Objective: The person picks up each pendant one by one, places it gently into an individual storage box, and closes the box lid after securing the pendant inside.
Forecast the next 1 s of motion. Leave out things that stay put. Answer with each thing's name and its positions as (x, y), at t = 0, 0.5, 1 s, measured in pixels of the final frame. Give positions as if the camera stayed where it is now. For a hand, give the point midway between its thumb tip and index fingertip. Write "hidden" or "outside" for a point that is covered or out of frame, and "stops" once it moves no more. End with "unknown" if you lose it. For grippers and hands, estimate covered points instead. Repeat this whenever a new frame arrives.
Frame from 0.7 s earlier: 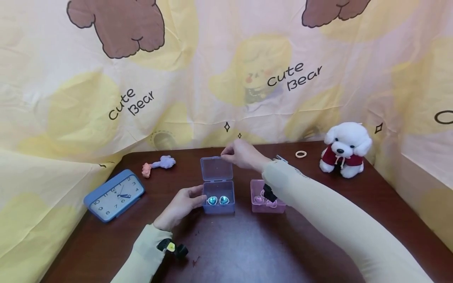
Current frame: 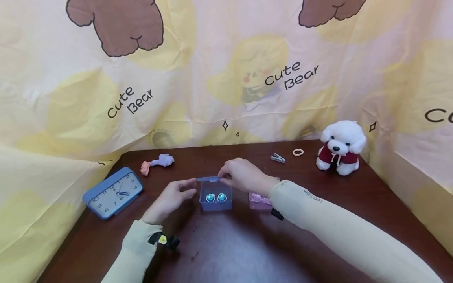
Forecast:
translucent blue storage box lid: (214, 179) (217, 188) (217, 189)
left hand: (201, 185) (208, 196) (209, 202)
right hand: (224, 182) (227, 197) (230, 199)

